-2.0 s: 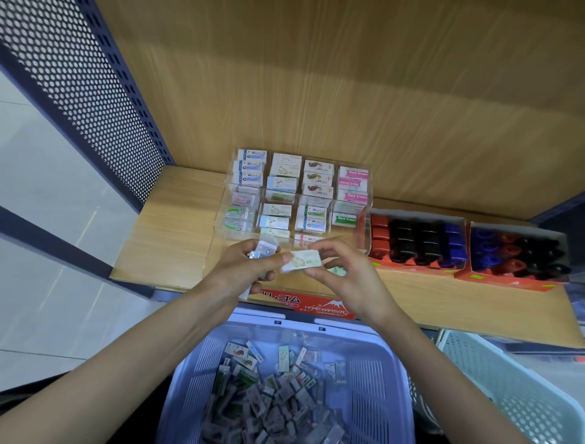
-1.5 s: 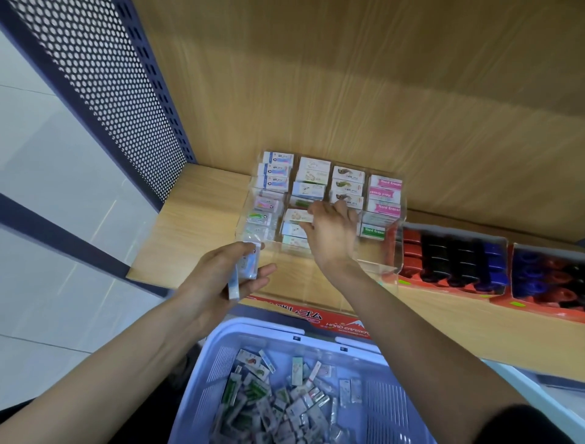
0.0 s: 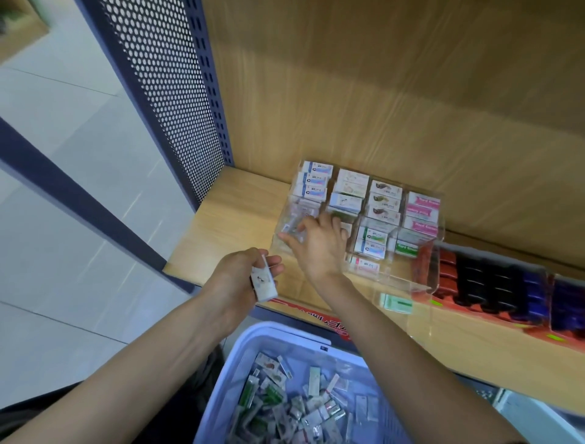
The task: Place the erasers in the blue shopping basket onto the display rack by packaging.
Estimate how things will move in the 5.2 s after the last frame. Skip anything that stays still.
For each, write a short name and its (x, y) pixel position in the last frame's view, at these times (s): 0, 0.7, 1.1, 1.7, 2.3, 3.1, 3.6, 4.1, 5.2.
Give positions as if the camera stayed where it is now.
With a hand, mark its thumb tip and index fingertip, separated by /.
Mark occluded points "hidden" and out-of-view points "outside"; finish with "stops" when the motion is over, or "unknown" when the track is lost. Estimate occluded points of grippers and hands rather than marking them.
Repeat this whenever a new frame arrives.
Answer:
light blue wrapped eraser: (294, 222) (297, 215) (298, 213) (302, 210) stops
white eraser with small drawing and blue edge: (263, 282) (262, 281) (263, 267) (272, 265) (318, 261) (341, 234) (335, 244) (325, 240) (330, 227)
left hand: (264, 261)/(273, 254) (259, 260)/(267, 252) (264, 251)/(264, 243) (279, 249)/(275, 254) (313, 260)/(310, 254) (311, 298)/(288, 278) (310, 296)/(286, 289) (308, 295)/(284, 295) outside/(275, 403)
right hand: (284, 230)/(302, 225) (310, 231)/(314, 220) (310, 230)/(315, 220) (296, 262)/(290, 245) (325, 278)/(332, 257) (350, 242)/(352, 225) (327, 256)/(347, 253) (341, 245)/(320, 230) outside/(334, 430)

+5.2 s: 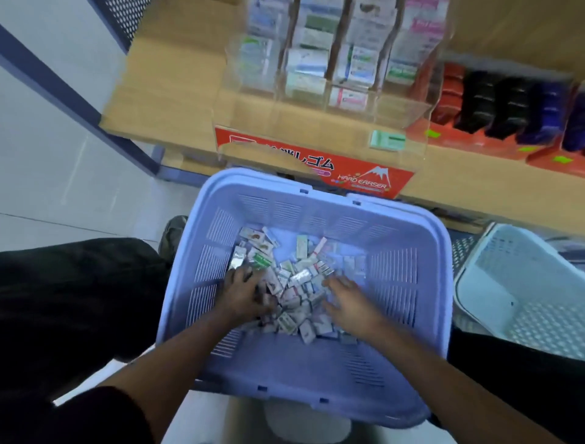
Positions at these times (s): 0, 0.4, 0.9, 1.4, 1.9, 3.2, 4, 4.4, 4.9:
white eraser with blue band: hidden hidden (301, 286) (311, 285) (326, 254) (389, 10) (397, 14) (390, 103) (370, 44)
white eraser with small drawing and blue edge: hidden hidden hidden hidden hidden (341, 76) (332, 64) (289, 78) (300, 70)
mint green eraser: hidden hidden hidden hidden hidden (320, 28) (309, 36) (269, 68) (283, 63)
white eraser with green band: hidden hidden hidden hidden hidden outside outside (231, 23) (244, 15)
left hand: (282, 308)/(263, 268) (292, 308)/(289, 267) (294, 308)/(289, 272) (296, 297)/(289, 285) (293, 262)/(286, 257) (333, 37)/(336, 15) (320, 22)/(318, 13) (275, 48)/(272, 43) (287, 36)/(284, 33)
right hand: (321, 297)/(322, 282) (307, 317)/(319, 277) (304, 301)/(310, 275) (306, 291)/(310, 280) (318, 260)/(325, 249) (366, 36)/outside (386, 44)/outside (383, 109)/(403, 95) (373, 43)/(384, 25)

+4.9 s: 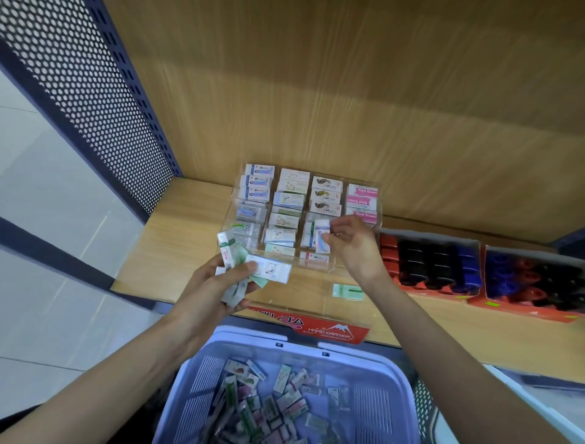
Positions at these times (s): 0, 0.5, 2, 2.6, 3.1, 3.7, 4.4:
white eraser with blue band: (322, 236) (314, 255) hidden hidden (316, 258) stops
white eraser with small drawing and blue edge: (269, 269) (268, 266) (277, 248) stops
mint green eraser: (254, 276) (257, 277) (232, 267) (240, 267) (335, 282) (341, 304) (341, 304)
white eraser with green band: (228, 250) (227, 249) (201, 252) (211, 253) (257, 266) (275, 270) (277, 271)
left hand: (256, 263)/(256, 254) (255, 262)/(254, 257) (229, 265)/(227, 261) (237, 269)/(236, 261) (274, 287)/(271, 281) (292, 288)/(289, 283) (291, 290)/(291, 285)
right hand: (324, 235)/(329, 227) (316, 248)/(311, 245) (273, 240)/(267, 236) (252, 230)/(247, 236) (339, 280)/(342, 276) (348, 297)/(344, 293) (342, 308)/(355, 300)

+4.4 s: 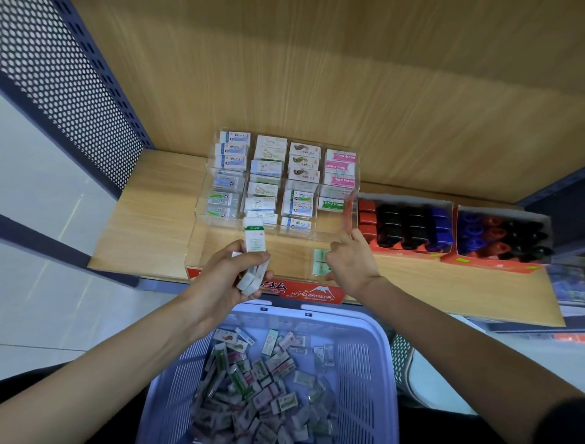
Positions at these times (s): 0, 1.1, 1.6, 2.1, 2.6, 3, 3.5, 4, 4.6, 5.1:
white eraser with green band: (255, 236) (288, 253) (282, 247) (263, 258) (260, 248) (252, 242) (227, 205) (338, 207) (305, 209) (300, 206)
left hand: (270, 253)/(270, 249) (283, 266)/(279, 271) (265, 249)/(271, 241) (246, 252)/(250, 252) (258, 251)/(260, 258) (244, 250)/(246, 256) (199, 246)/(204, 227) (221, 259)/(226, 244) (235, 255)/(238, 241) (233, 254)/(235, 241)
right hand: (323, 271)/(336, 264) (284, 243)/(285, 244) (275, 260)/(272, 230) (266, 274)/(268, 252) (255, 263)/(262, 231) (259, 248)/(260, 216) (230, 214)/(238, 199) (345, 219)/(349, 203) (299, 218)/(313, 212) (316, 214)/(304, 194)

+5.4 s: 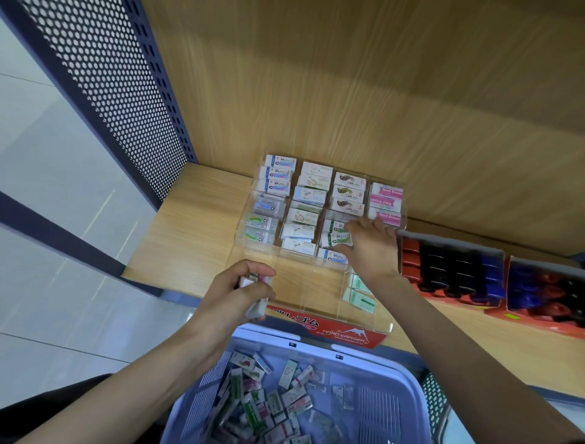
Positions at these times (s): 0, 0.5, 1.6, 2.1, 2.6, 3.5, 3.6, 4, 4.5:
white eraser with green band: (341, 239) (338, 225) stops
pink and white eraser: hidden (276, 273) (334, 288) (372, 244) (367, 251) stops
white eraser with green band: hidden (264, 270) hidden (309, 279) (302, 282) (324, 282) (325, 284) (315, 286) (349, 245)
white eraser with brown picture: hidden (253, 274) (287, 302) (291, 283) (281, 275) (287, 282) (282, 287) (270, 292) (269, 288)
left hand: (274, 289)/(278, 276) (280, 285)/(289, 245) (331, 287)/(315, 304) (316, 283)/(326, 254) (315, 292)/(310, 254) (314, 287)/(311, 264) (313, 282)/(307, 268) (306, 279)/(298, 274) (280, 272)/(289, 264)
right hand: (343, 255)/(355, 239) (345, 236)/(354, 236) (343, 297)/(337, 272) (378, 263)/(387, 258) (394, 273)/(388, 263) (325, 291)/(330, 287) (330, 292)/(331, 285) (315, 300)/(318, 280) (352, 254)/(355, 236)

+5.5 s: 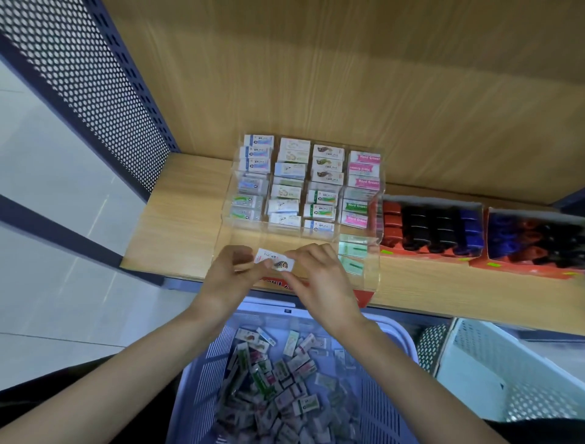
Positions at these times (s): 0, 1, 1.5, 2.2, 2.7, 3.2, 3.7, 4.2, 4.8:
white eraser with brown picture: (274, 262) (241, 238) stops
handful of assorted erasers: hidden hidden (279, 420) (279, 420) (289, 415) (305, 425) outside (282, 410) (256, 327)
left hand: (270, 260)/(256, 249) (227, 279)/(210, 253) (265, 406)/(261, 362) (270, 432)/(268, 396) (276, 404)/(275, 385) (299, 399)/(304, 380) (303, 383)/(303, 369) (294, 341)/(295, 316) (276, 279)/(286, 264)
right hand: (283, 268)/(289, 252) (260, 254)/(258, 247) (316, 417)/(318, 391) (295, 436)/(299, 405) (307, 410)/(307, 393) (321, 379)/(310, 371) (314, 387)/(310, 380) (295, 344)/(301, 295) (281, 287)/(275, 263)

